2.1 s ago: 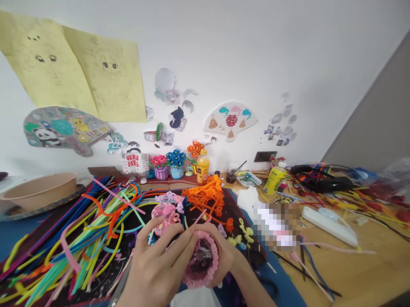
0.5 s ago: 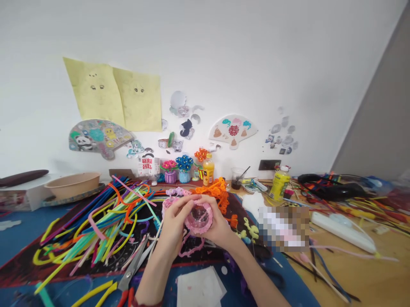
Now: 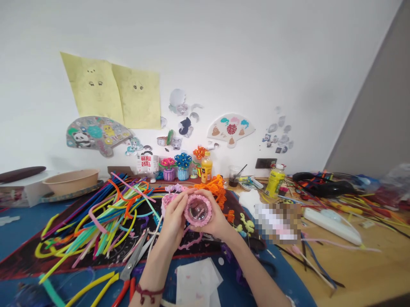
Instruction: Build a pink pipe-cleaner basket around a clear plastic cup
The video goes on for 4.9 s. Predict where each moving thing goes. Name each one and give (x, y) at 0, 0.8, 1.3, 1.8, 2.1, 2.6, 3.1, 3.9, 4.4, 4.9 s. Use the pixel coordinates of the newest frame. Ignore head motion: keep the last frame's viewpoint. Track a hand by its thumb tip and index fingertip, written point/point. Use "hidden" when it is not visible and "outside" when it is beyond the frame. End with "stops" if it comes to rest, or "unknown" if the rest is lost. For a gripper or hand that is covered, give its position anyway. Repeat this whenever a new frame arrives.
clear plastic cup wrapped in pink pipe cleaners: (198, 211) (199, 210) (199, 209) (200, 209) (199, 208) (201, 208) (202, 207) (203, 202) stops
left hand: (191, 195)/(195, 191) (192, 200)/(191, 190) (193, 203)/(192, 203) (193, 201)/(192, 202) (191, 200)/(192, 198) (190, 203)/(197, 200) (190, 205)/(197, 198) (205, 213)/(200, 190) (205, 210)/(198, 190) (208, 216)/(199, 190)
right hand: (189, 230)/(196, 197) (192, 235)/(195, 195) (190, 226)/(195, 196) (191, 225)/(195, 197) (191, 224)/(195, 195) (189, 224)/(197, 194) (188, 224)/(196, 194) (191, 219)/(205, 185) (195, 216)/(203, 190) (195, 214)/(203, 190)

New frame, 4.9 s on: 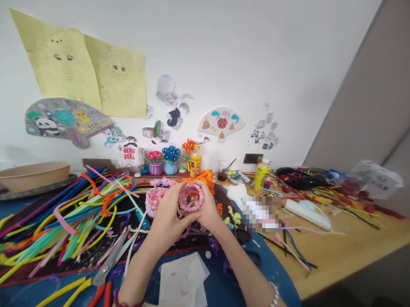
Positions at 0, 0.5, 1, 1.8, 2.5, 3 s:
clear plastic cup wrapped in pink pipe cleaners: (191, 198) (189, 198) (179, 191) (175, 185) (189, 195) (187, 199)
left hand: (196, 211)/(187, 183) (192, 206)/(186, 183) (186, 197)/(173, 179) (164, 182)/(164, 181) (176, 187)/(185, 187) (177, 188)/(185, 187)
right hand: (182, 209)/(190, 184) (178, 212)/(188, 184) (179, 208)/(187, 181) (186, 206)/(188, 177) (180, 217)/(184, 186) (174, 232)/(180, 193)

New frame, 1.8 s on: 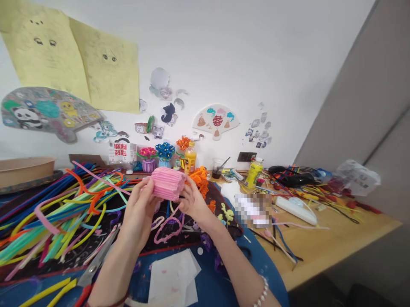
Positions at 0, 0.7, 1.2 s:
clear plastic cup wrapped in pink pipe cleaners: (167, 183) (182, 193) (180, 197)
left hand: (155, 180)/(156, 178) (169, 185)/(178, 185) (169, 186)/(178, 185)
right hand: (178, 205)/(181, 174) (171, 215)/(176, 184) (165, 230)/(173, 191)

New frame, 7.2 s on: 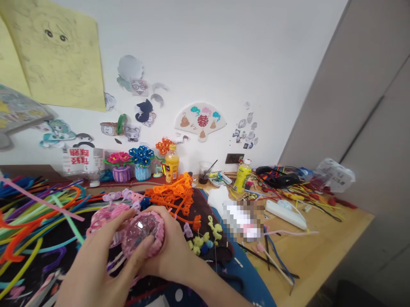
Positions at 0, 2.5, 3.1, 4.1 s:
clear plastic cup wrapped in pink pipe cleaners: (143, 234) (119, 233) (146, 231) (158, 230)

